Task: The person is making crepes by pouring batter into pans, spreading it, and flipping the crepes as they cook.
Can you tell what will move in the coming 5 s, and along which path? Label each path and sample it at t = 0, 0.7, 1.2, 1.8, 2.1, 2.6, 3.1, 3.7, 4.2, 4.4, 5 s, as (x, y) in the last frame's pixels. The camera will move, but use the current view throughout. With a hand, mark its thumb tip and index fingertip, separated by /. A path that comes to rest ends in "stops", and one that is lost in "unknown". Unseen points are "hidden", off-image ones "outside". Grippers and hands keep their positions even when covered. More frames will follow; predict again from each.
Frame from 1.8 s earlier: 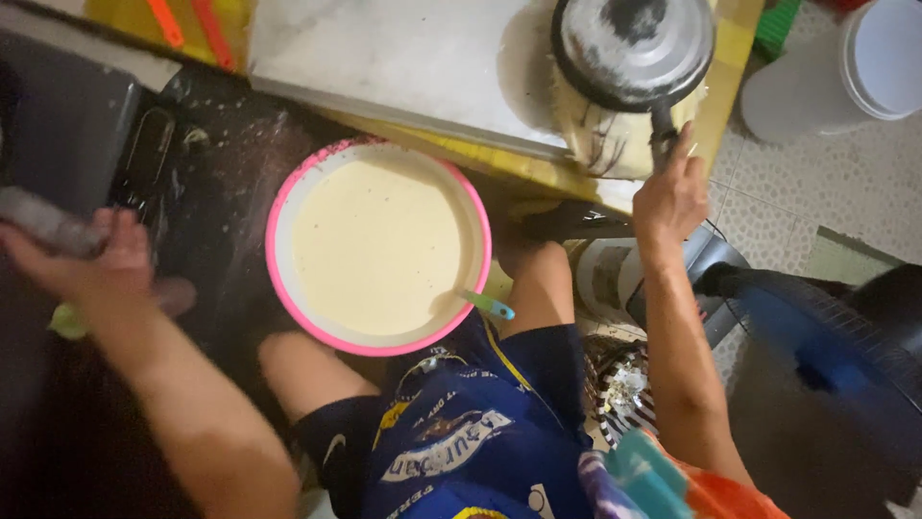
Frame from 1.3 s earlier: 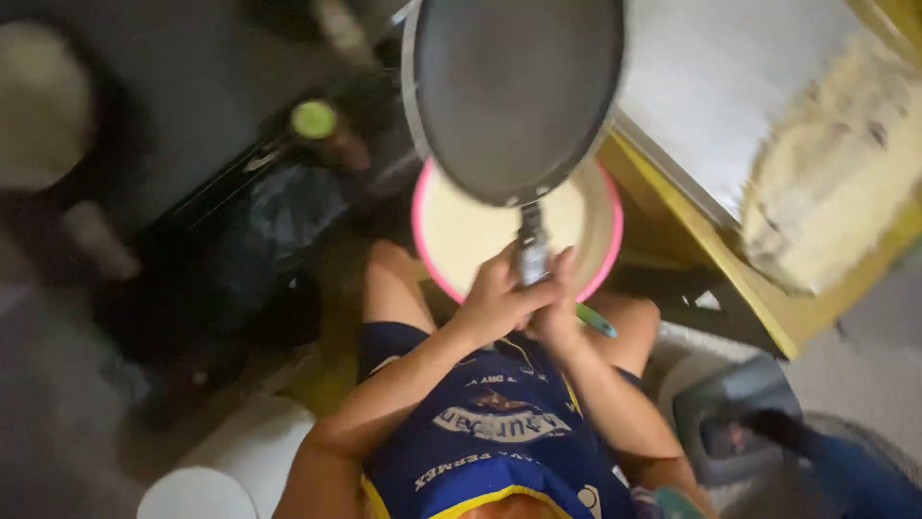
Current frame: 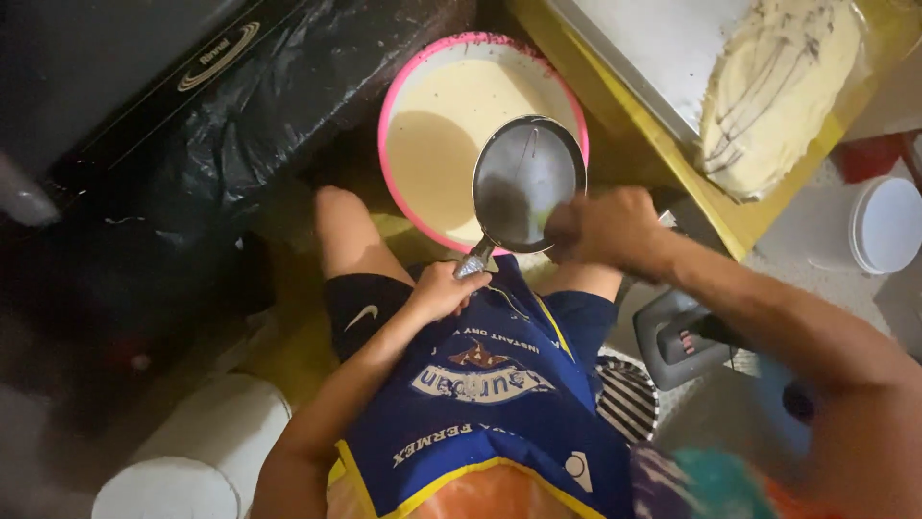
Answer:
black frying pan with taped handle: (529, 183) (183, 127) (302, 155) (461, 129) (459, 124) (437, 101) (462, 87) (531, 162) (559, 134) (551, 143) (492, 145)
chocolate squeeze bottle with green cap: (565, 223) (405, 66) (269, 57) stops
ladle with green handle: hidden hidden hidden (588, 172) (572, 183) (546, 125) (554, 137) (558, 151) (579, 170) (594, 142) (540, 219)
left hand: (491, 279)/(470, 295) (310, 285)/(312, 301) (352, 310)/(341, 313) (405, 222)/(376, 229) (408, 209)/(377, 220) (408, 185)/(399, 215) (459, 220)/(458, 239) (485, 226)/(461, 248) (500, 243)/(481, 260) (487, 242)/(470, 260) (398, 214)/(392, 223)
right hand: (560, 240)/(580, 197) (388, 92)/(405, 54) (429, 183)/(441, 148) (630, 200)/(632, 200) (649, 224)/(644, 204) (614, 192)/(613, 157) (634, 216)/(631, 178) (615, 226)/(622, 195) (646, 254)/(654, 218) (639, 225)/(652, 194) (588, 251)/(573, 248)

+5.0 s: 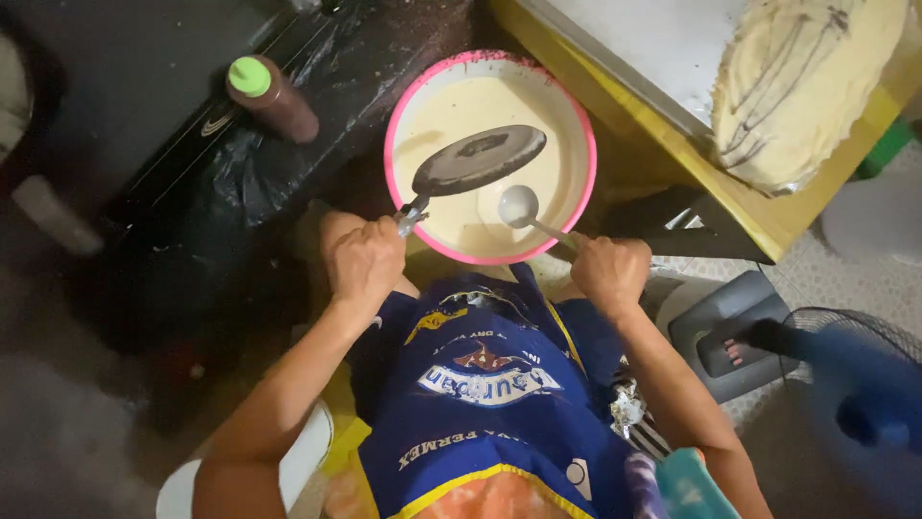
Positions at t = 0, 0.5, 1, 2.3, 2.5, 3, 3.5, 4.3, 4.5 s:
black frying pan with taped handle: (480, 159) (465, 143) (488, 152) hidden hidden hidden hidden hidden hidden
black frying pan with taped handle: (12, 94) (12, 94) outside (895, 116) (818, 81) (790, 87) (803, 68) outside (480, 12)
ladle with green handle: (545, 228) (537, 240) hidden (563, 251) stops
left hand: (392, 229)/(387, 238) (427, 240)/(415, 245) (450, 256)/(448, 249) unknown
right hand: (592, 259)/(578, 255) (545, 264)/(553, 256) (56, 211)/(68, 231) (762, 237)/(787, 225) (780, 217)/(828, 179) (774, 210)/(805, 179) (780, 183)/(810, 163) (580, 165)/(537, 171) (720, 132)/(684, 149)

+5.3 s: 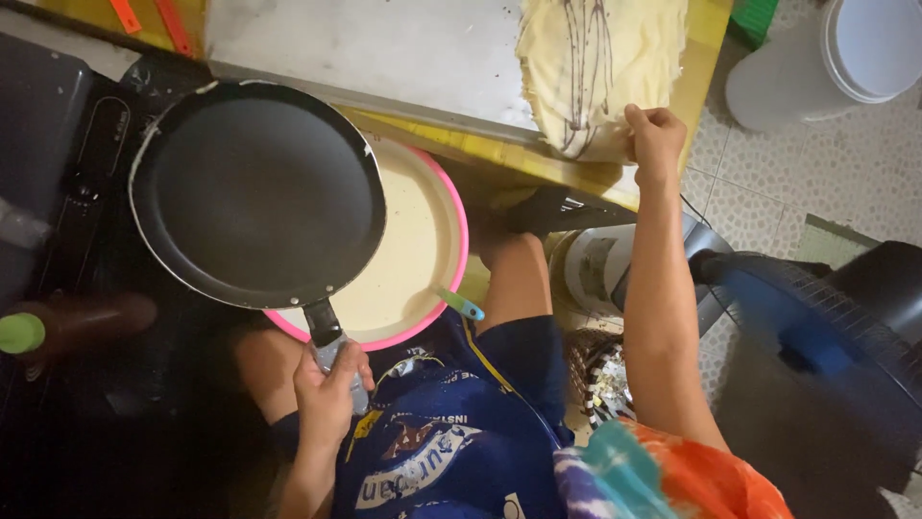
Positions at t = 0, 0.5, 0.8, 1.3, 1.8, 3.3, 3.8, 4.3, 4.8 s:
black frying pan with taped handle: (259, 195) (253, 202) outside (10, 518) (303, 298) (251, 312) (294, 270) (271, 259) (264, 255)
chocolate squeeze bottle with green cap: (79, 323) (79, 323) (64, 320) (39, 315) (307, 289) (46, 327) stops
ladle with green handle: (458, 303) (458, 303) (458, 303) (458, 303) (458, 303) (436, 289) (430, 244) (337, 293) (300, 283)
left hand: (356, 342)/(354, 355) (348, 350)/(345, 355) (195, 470)/(190, 475) outside (350, 405)/(345, 409) (300, 421)/(301, 442) (285, 369)/(260, 383) (286, 345)/(292, 365) (310, 349)/(326, 365)
right hand: (632, 105)/(636, 122) (657, 94)/(668, 69) (531, 123)/(546, 100) (66, 342)/(66, 269) (352, 318)/(323, 262) (477, 283)/(479, 265) (512, 230)/(515, 220) (443, 287)/(430, 260) (423, 279)/(397, 250)

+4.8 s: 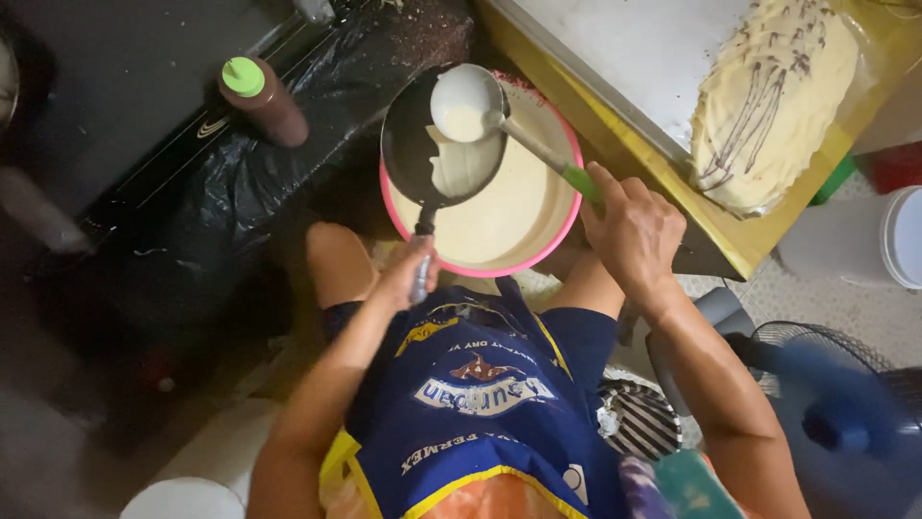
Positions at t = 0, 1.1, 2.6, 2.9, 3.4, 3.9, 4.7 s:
black frying pan with taped handle: (442, 137) (535, 160) (441, 144) (458, 136) outside outside outside
black frying pan with taped handle: outside outside outside outside outside (756, 141) (766, 79)
ladle with green handle: (533, 147) (612, 170) (555, 254) stops
left hand: (432, 234)/(433, 256) (487, 262)/(473, 271) (429, 249)/(407, 265) (443, 237)/(437, 248) outside outside (517, 206)/(509, 186)
right hand: (594, 204)/(594, 168) (642, 237)/(659, 210) (505, 150)/(518, 129) outside (597, 5)/(561, 3) (724, 255)/(716, 247) (710, 208)/(755, 176)

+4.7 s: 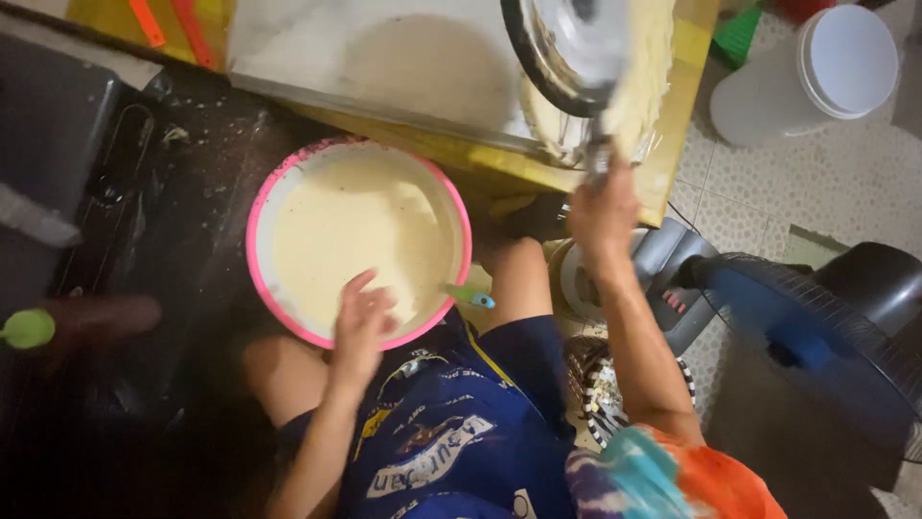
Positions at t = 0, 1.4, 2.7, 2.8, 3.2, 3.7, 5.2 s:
black frying pan with taped handle: (569, 43) (343, 287) outside outside (132, 359) (305, 290) (267, 239)
chocolate squeeze bottle with green cap: (79, 321) (364, 281) (124, 288) (93, 324) (87, 330) (80, 337) (80, 337)
ladle with green handle: (467, 294) (467, 294) hidden hidden hidden (450, 243) (365, 282)
left hand: (381, 297)/(369, 275) (381, 385)/(380, 392) (200, 478)/(208, 477) outside (275, 462)/(277, 465) (330, 381)/(311, 401) (345, 331)/(357, 346)
right hand: (579, 193)/(601, 151) (401, 306)/(385, 257) (153, 328)/(144, 263) (122, 353)/(102, 285) (377, 291)/(375, 284) (503, 248)/(500, 244) (476, 303)/(444, 284)

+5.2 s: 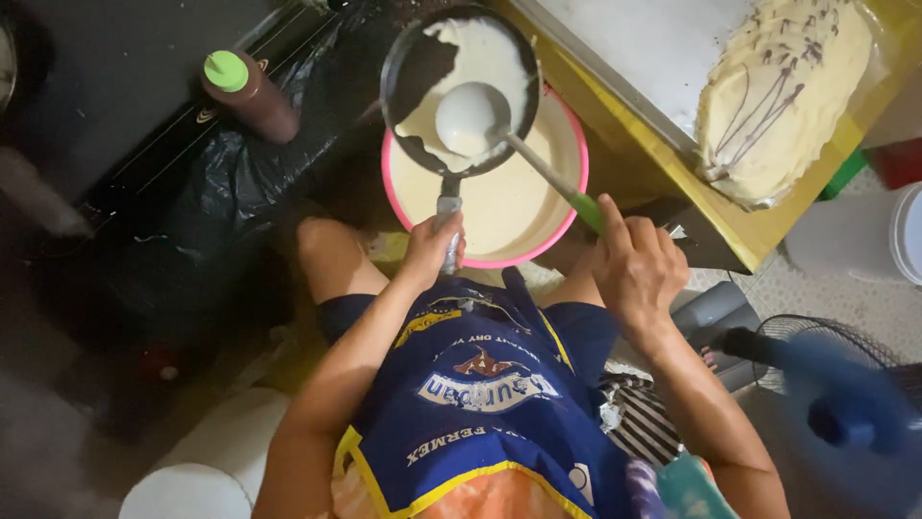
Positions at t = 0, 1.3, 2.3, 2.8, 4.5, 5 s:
black frying pan with taped handle: outside outside outside outside (767, 126) hidden
black frying pan with taped handle: (460, 91) (487, 141) (462, 131) (473, 130) hidden hidden
ladle with green handle: (536, 163) (595, 162) (533, 243) (554, 247) stops
left hand: (460, 214)/(460, 235) (442, 234)/(419, 246) (421, 226)/(407, 235) (444, 262)/(443, 275) unknown
right hand: (615, 232)/(603, 198) (634, 230)/(645, 201) (522, 260)/(535, 245) outside/(22, 197) (717, 248)/(756, 219) unknown

